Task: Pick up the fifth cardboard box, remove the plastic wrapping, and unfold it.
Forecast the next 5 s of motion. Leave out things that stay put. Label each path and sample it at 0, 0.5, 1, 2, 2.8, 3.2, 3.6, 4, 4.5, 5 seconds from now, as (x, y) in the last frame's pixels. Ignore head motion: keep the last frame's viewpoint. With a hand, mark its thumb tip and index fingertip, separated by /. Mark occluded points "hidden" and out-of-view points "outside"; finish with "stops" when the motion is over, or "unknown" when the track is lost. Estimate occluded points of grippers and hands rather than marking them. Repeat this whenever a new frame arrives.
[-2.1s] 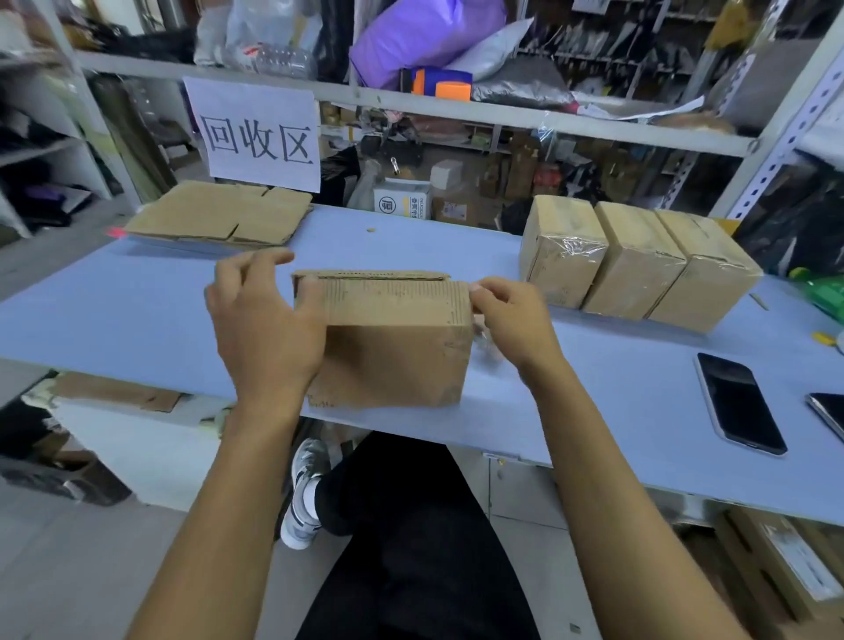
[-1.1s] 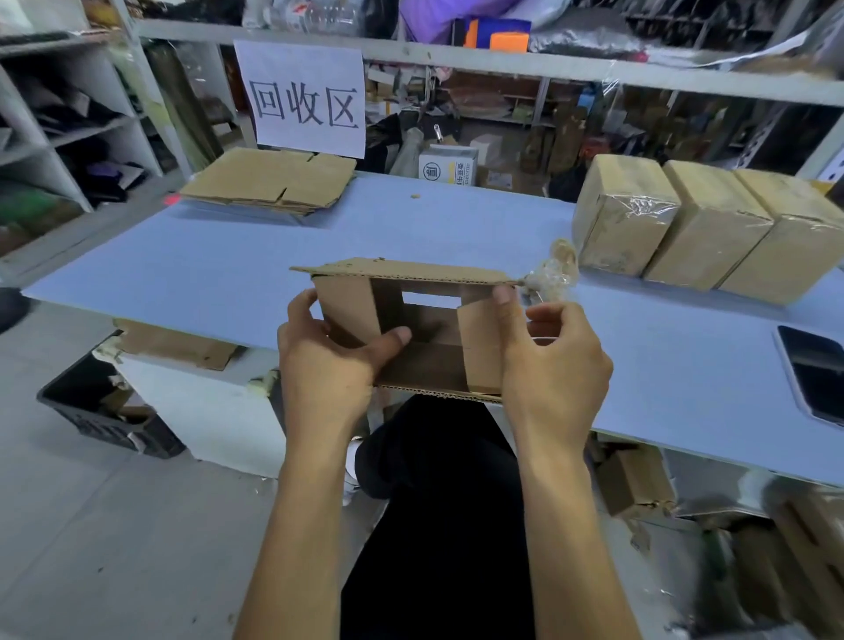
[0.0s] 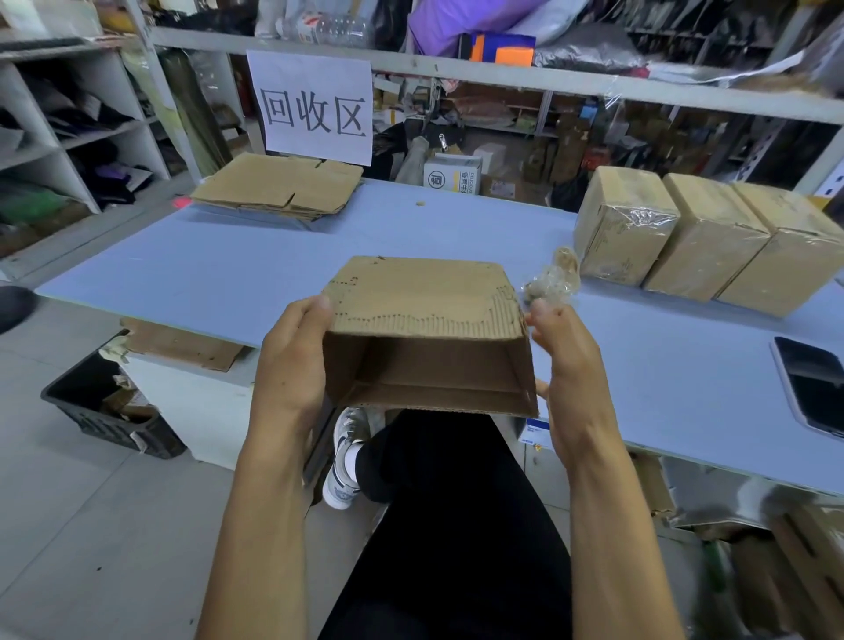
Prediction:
small brown cardboard box: (429, 333) (428, 297) (415, 279) (395, 294) (449, 290) (449, 291) (399, 299) (391, 301) (423, 306) (382, 288)
left hand: (325, 293)/(347, 299) (345, 309)/(340, 304) (349, 338)/(324, 267) (372, 312)/(334, 287) (382, 315)/(352, 277) (339, 304)/(363, 258) (319, 294)/(321, 276) (341, 294)/(315, 273) (331, 334)/(333, 305) (301, 323)/(284, 290)
right hand: (531, 303)/(512, 328) (496, 351)/(522, 263) (485, 333)/(539, 250) (472, 351)/(514, 218) (477, 326)/(562, 241) (506, 326)/(572, 243) (524, 328)/(503, 259) (503, 337)/(495, 255) (526, 314)/(542, 311) (470, 315)/(503, 287)

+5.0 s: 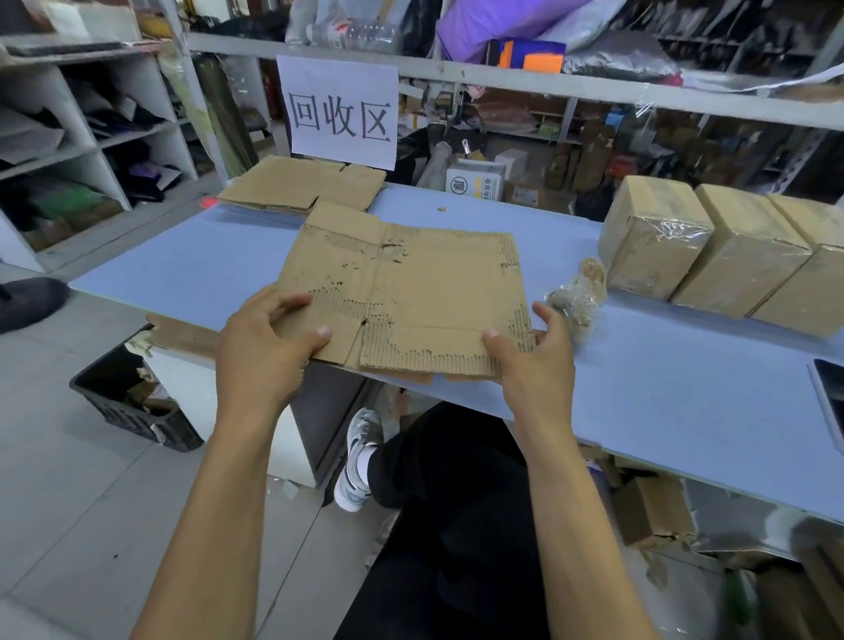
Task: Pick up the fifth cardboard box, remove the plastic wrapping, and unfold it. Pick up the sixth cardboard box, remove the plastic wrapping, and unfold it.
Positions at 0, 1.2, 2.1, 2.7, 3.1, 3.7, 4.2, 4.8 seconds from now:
small brown cardboard box: (402, 293) (303, 192) (297, 185) stops
small taped brown cardboard box: (654, 238) (654, 238) (654, 238) (648, 238) (633, 236) (496, 219) (463, 320) (462, 326)
clear plastic wrapping tape: (677, 231) (677, 231) (677, 231) (681, 229) (660, 219) (540, 196) (484, 337) (485, 344)
left hand: (323, 328)/(309, 294) (287, 217)/(267, 188) (475, 218)/(479, 191) (649, 248)/(648, 220) (617, 245)/(630, 206) (520, 232)/(499, 169) (498, 353)/(465, 302) (485, 329)/(465, 312)
right hand: (494, 326)/(529, 299) (330, 236)/(345, 197) (547, 224)/(551, 186) (682, 243)/(708, 227) (687, 234)/(685, 204) (548, 223)/(563, 180) (509, 342)/(512, 321) (490, 367)/(513, 324)

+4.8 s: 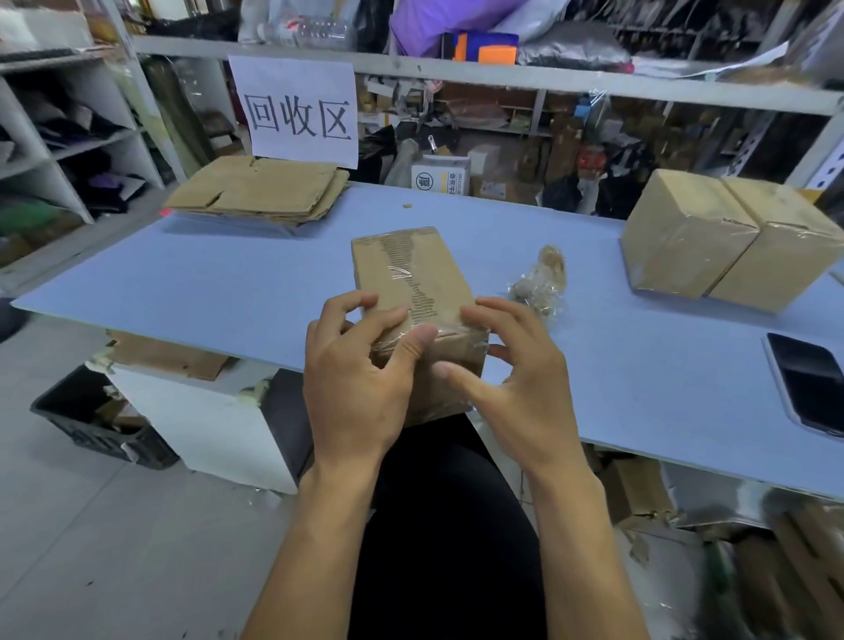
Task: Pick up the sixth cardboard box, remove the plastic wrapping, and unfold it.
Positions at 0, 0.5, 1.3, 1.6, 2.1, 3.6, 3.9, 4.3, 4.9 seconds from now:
small taped brown cardboard box: (419, 321) (424, 319) (415, 316) (427, 318) (434, 322) (448, 325) (449, 324) (442, 329) (454, 333)
clear plastic wrapping tape: (429, 337) (434, 338) (448, 344) (455, 334) (441, 327) (444, 313) (437, 306) (423, 286) (452, 272)
left hand: (428, 322)/(411, 306) (434, 360)/(412, 289) (471, 348)/(464, 308) (448, 324)/(459, 316) (439, 331)/(442, 286) (465, 351)/(450, 277) (437, 328)/(441, 280) (413, 300)/(426, 269) (434, 270)/(466, 242)
right hand: (440, 360)/(461, 315) (489, 326)/(475, 311) (482, 334)/(465, 324) (461, 338)/(482, 302) (455, 345)/(440, 304) (461, 355)/(453, 324) (442, 372)/(451, 329) (421, 375)/(473, 326) (486, 351)/(462, 325)

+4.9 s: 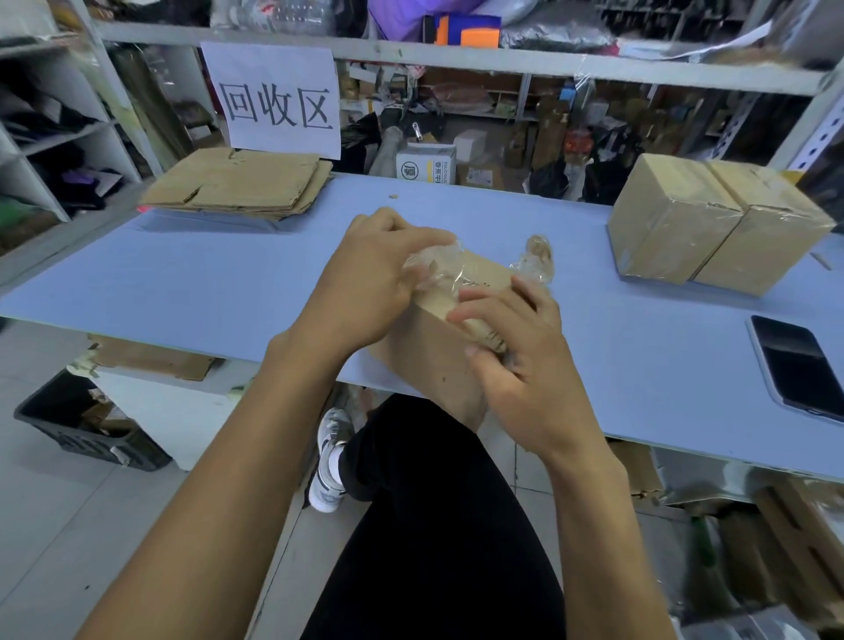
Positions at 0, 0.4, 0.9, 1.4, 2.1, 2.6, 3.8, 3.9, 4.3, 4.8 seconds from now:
small taped brown cardboard box: (442, 330) (455, 323) (459, 307) (445, 305) stops
clear plastic wrapping tape: (439, 267) (471, 272) (440, 235) (413, 238) (410, 240) (383, 223) (341, 253) (342, 252) (355, 280) (354, 279)
left hand: (421, 265)/(452, 235) (491, 277)/(479, 269) (448, 238)/(447, 205) (391, 212)/(408, 221) (395, 211)/(391, 200) (405, 215)/(365, 242) (300, 187)/(336, 250) (313, 185)/(321, 221) (360, 287)/(377, 286) (349, 291)/(377, 281)
right hand: (475, 346)/(450, 320) (517, 350)/(472, 357) (528, 263)/(499, 263) (413, 268)/(444, 240) (387, 290)/(420, 193) (389, 283)/(404, 219) (354, 298)/(399, 250) (358, 301)/(399, 249) (372, 311)/(394, 251) (373, 311)/(393, 252)

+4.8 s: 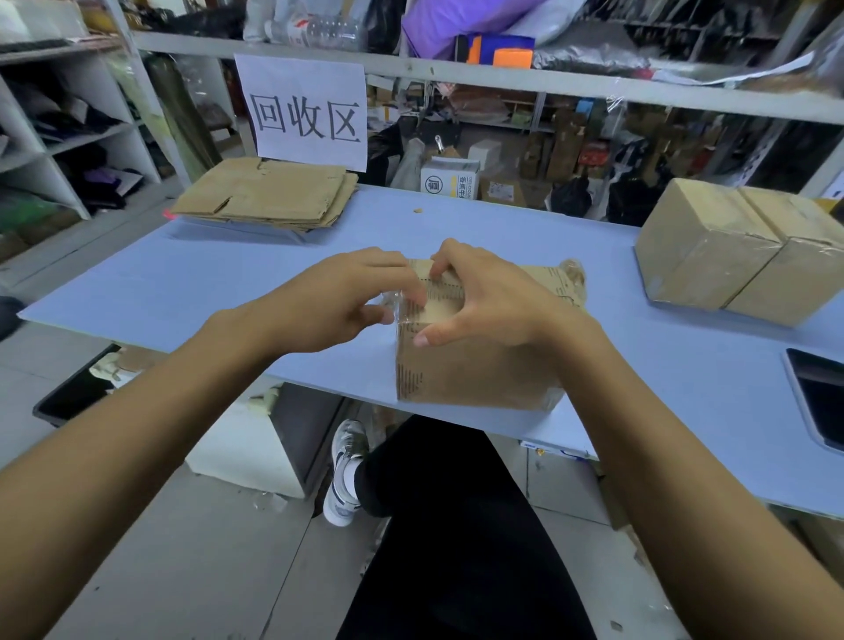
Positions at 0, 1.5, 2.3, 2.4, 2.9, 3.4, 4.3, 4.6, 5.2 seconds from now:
clear plastic wrapping tape: (393, 303) (382, 311) (384, 286) (383, 287) (383, 293) (379, 287) (382, 291) stops
left hand: (388, 315)/(417, 307) (401, 351)/(386, 316) (373, 283)/(365, 274) (364, 285)/(364, 288) (360, 298)/(352, 291) (333, 305)/(363, 276) (373, 286)/(380, 276) (385, 281)/(385, 281) (383, 260)/(370, 269)
right hand: (414, 338)/(433, 277) (405, 334)/(418, 276) (390, 316)/(420, 290) (391, 319)/(421, 292) (390, 322)/(422, 289) stops

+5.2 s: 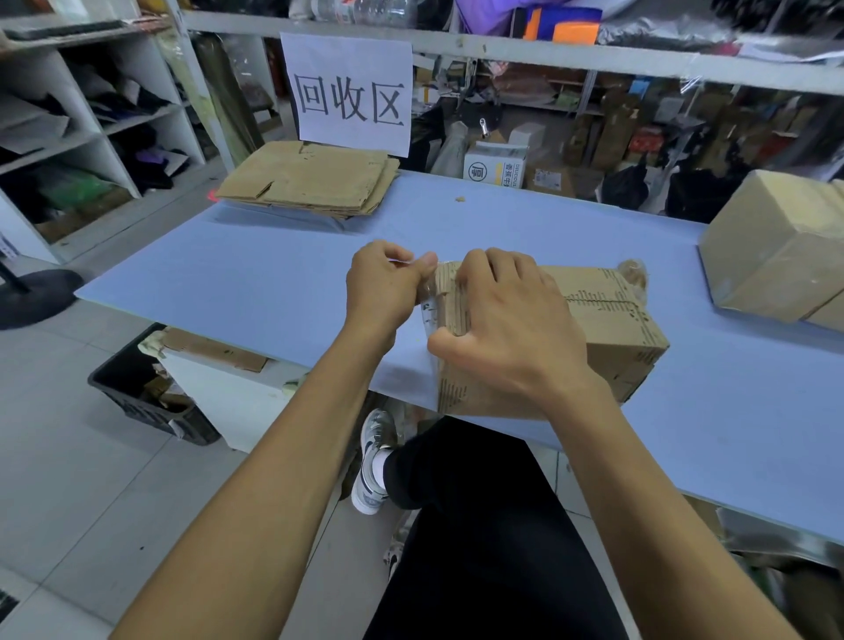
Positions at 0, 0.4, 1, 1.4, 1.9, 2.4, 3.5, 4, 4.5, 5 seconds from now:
clear plastic wrapping tape: (429, 293) (419, 300) (397, 348) (397, 357) (422, 375) (413, 389) (419, 387) (415, 394) (411, 393) (403, 389)
left hand: (429, 255)/(415, 264) (396, 271)/(410, 291) (381, 326)/(395, 334) (383, 339)/(382, 370) (406, 345)/(387, 398) (394, 373)/(397, 408) (410, 375)/(418, 361) (411, 377)/(415, 365) (384, 389)/(409, 377) (395, 377)/(404, 374)
right hand: (442, 329)/(469, 295) (442, 332)/(465, 292) (442, 329)/(464, 285) (443, 328)/(465, 284) (438, 319)/(466, 278) (434, 329)/(468, 285) (440, 329)/(466, 286) (437, 333)/(465, 289) (433, 335)/(459, 292) (416, 352)/(428, 274)

